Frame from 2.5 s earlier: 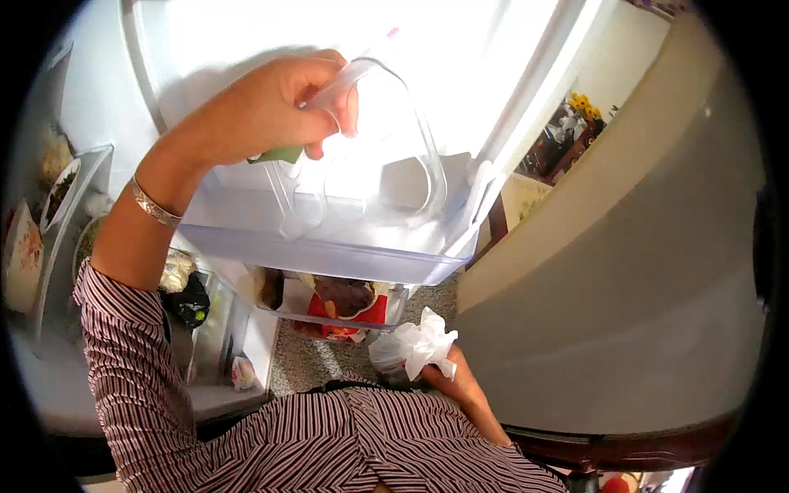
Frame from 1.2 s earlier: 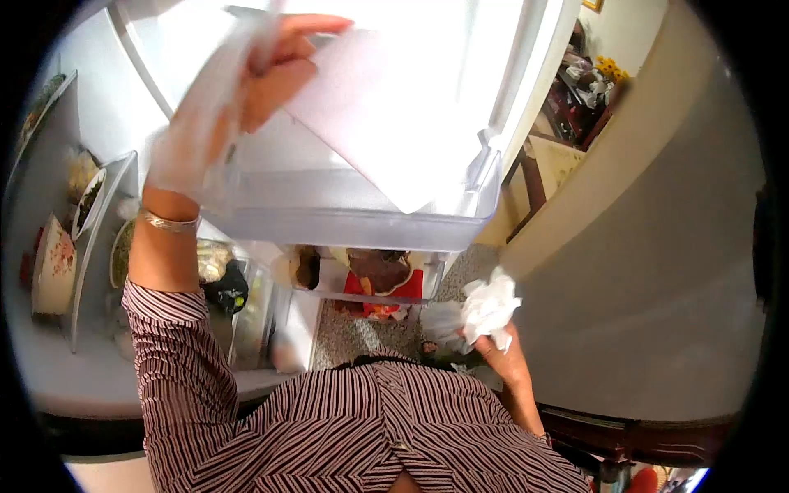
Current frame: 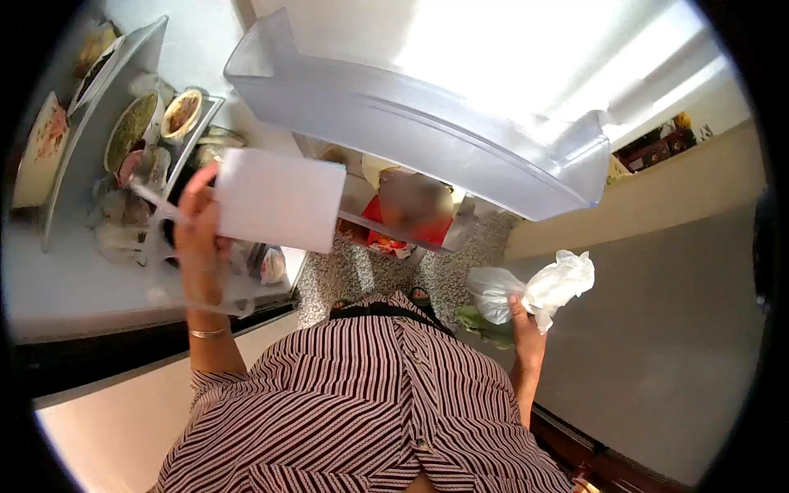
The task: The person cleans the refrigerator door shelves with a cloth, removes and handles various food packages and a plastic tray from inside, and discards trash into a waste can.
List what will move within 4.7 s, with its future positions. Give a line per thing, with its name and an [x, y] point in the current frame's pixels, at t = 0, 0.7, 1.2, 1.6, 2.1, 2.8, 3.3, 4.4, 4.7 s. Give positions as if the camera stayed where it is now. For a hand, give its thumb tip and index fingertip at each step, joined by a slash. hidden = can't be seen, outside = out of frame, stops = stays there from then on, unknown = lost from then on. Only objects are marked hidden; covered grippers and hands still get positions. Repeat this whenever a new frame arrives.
clear plastic egg tray: [191, 259] [338, 227] [437, 225] [437, 239] [413, 281] [176, 156] [118, 177] hidden hidden
flat white packet: [281, 200] [365, 189] [343, 188] [343, 188] [343, 188] [343, 188] [343, 188] hidden hidden
knotted white plastic bag: [533, 290] [530, 292] [530, 298] [527, 296] [488, 228] [202, 65] [143, 96] hidden hidden
green cleaning cloth: [485, 327] [479, 331] [480, 336] [486, 340] [526, 293] outside [464, 120] [406, 76] [277, 53]
left hand: [215, 197]/[216, 172] [340, 189]/[352, 169] [459, 203]/[459, 192] [460, 219]/[466, 193] [452, 259]/[473, 217] [217, 75]/[225, 56] [157, 103]/[169, 71] unknown
right hand: [515, 296]/[527, 283] [511, 299]/[524, 286] [510, 303]/[519, 297] [508, 303]/[517, 298] [448, 260]/[455, 234] unknown

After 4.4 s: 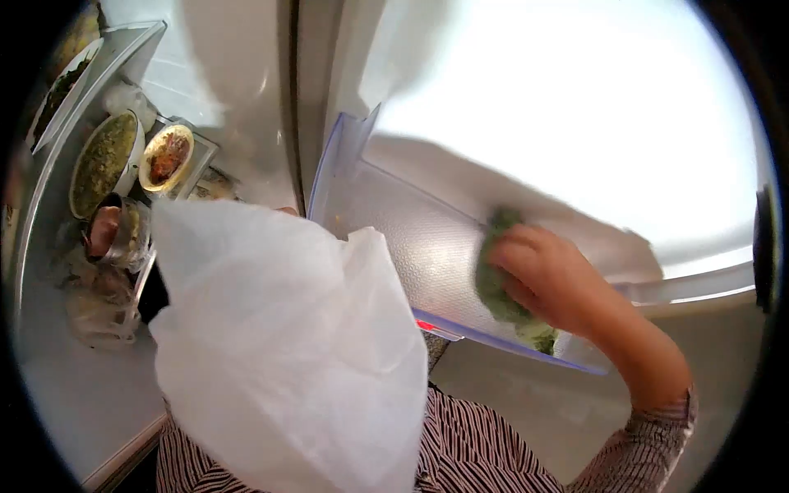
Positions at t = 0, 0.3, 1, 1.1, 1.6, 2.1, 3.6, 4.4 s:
clear plastic egg tray: hidden hidden hidden hidden hidden hidden [205, 485] [521, 383]
knotted white plastic bag: hidden hidden hidden hidden hidden hidden [175, 318] [542, 150]
green cleaning cloth: [508, 281] [378, 214] [516, 249] [527, 262] [504, 293] [502, 271] [498, 340] [514, 351]
refrigerator door with clear shelves: [518, 185] [518, 185] [518, 185] [518, 185] [518, 185] [518, 185] [489, 158] [592, 229]
right hand: [511, 281]/[506, 267] [369, 245]/[350, 225] [539, 267]/[535, 258] [549, 281]/[545, 271] [519, 314]/[525, 295] [526, 296]/[517, 278] [529, 319]/[561, 279] [533, 331]/[556, 294]

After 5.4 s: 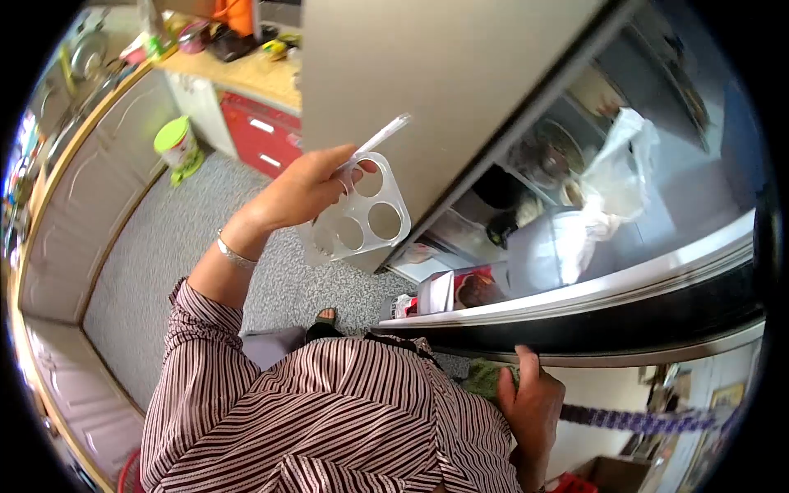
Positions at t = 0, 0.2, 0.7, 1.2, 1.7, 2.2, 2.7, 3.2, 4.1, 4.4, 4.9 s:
clear plastic egg tray: [357, 210] [299, 225] [254, 243] [223, 233] [153, 240] [106, 181] [103, 151] [91, 135] [108, 119] [135, 114] [164, 110]
green cleaning cloth: [487, 378] [463, 365] [473, 314] [431, 298] [276, 236] [189, 201] [189, 107] [220, 77] [210, 77] stops
refrigerator door with clear shelves: [579, 323] [537, 312] [522, 302] [512, 305] [509, 249] hidden hidden hidden hidden hidden hidden
left hand: [357, 174]/[366, 170] [308, 206]/[315, 198] [261, 226]/[270, 220] [237, 225]/[245, 221] [170, 244]/[176, 231] [138, 196]/[144, 186] [117, 174]/[121, 173] [107, 153]/[110, 154] [122, 134]/[124, 137] [151, 127]/[152, 131] [178, 123]/[176, 133]
right hand: [507, 374]/[522, 352] [486, 349]/[501, 327] [497, 289]/[512, 268] [451, 276]/[451, 261] [282, 200]/[288, 200] [176, 181]/[180, 177] [182, 91]/[185, 90] [206, 69]/[217, 58] stops

